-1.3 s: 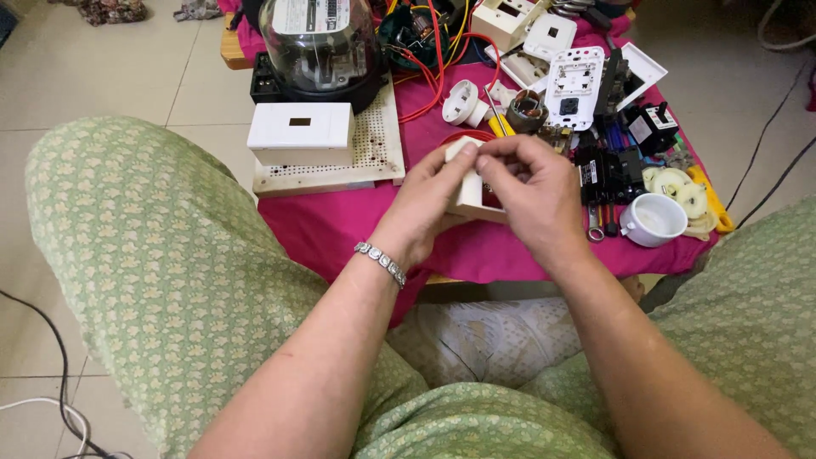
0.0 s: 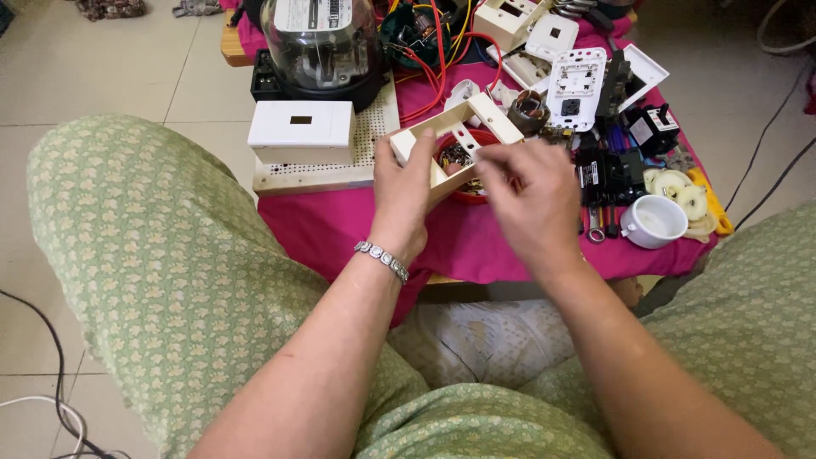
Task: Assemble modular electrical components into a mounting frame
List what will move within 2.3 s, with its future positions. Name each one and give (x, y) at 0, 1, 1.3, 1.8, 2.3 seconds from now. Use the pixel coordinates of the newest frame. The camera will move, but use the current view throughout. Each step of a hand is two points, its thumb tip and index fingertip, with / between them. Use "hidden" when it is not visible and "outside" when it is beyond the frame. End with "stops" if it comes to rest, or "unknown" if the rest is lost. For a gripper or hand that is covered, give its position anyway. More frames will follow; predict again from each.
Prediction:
cream plastic mounting box: (456, 145) (457, 150) (470, 164) (470, 164) (447, 151)
left hand: (424, 132)/(406, 133) (438, 136)/(417, 140) (454, 148)/(434, 142) (449, 152)/(430, 140) (429, 133)/(407, 129)
right hand: (484, 167)/(481, 158) (528, 141)/(527, 135) (526, 150)/(526, 142) (528, 152)/(526, 142) (503, 162)/(502, 156)

